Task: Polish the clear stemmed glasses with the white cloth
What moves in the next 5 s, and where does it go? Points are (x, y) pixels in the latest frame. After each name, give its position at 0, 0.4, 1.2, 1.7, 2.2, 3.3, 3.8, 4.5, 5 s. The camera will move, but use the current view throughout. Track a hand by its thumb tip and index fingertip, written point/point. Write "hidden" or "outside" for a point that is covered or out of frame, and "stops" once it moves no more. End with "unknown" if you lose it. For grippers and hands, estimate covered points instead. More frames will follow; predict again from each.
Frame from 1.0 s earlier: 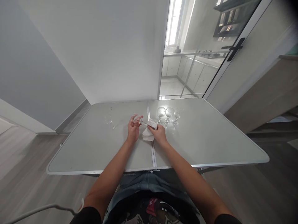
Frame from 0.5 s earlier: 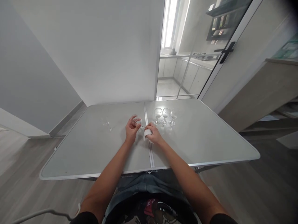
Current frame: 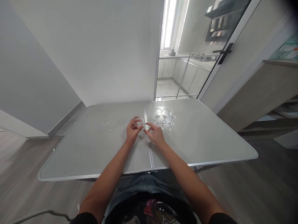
white cloth: (149, 136) (153, 138) (161, 133) (162, 134) (145, 133) (143, 133) (143, 132) (142, 135) (140, 133)
clear stemmed glass: (140, 124) (150, 126) (162, 122) stops
clear stemmed glass: (107, 124) (107, 124) (107, 124) (107, 124) (107, 124) (107, 124) (107, 124) (105, 123) (123, 128)
left hand: (143, 126)/(138, 117) (149, 134)/(145, 118) (144, 125)/(143, 124) (145, 127)/(145, 128) (146, 128)/(147, 123) (136, 128)/(136, 130) (98, 127)/(97, 128) (112, 124)/(106, 123) (132, 130)/(126, 132)
right hand: (144, 130)/(145, 126) (152, 129)/(151, 131) (161, 126)/(161, 127) (161, 129)/(165, 128) (150, 123)/(146, 120) (145, 124)/(143, 124) (145, 123)/(145, 125) (141, 132)/(147, 129) (141, 131)/(145, 128)

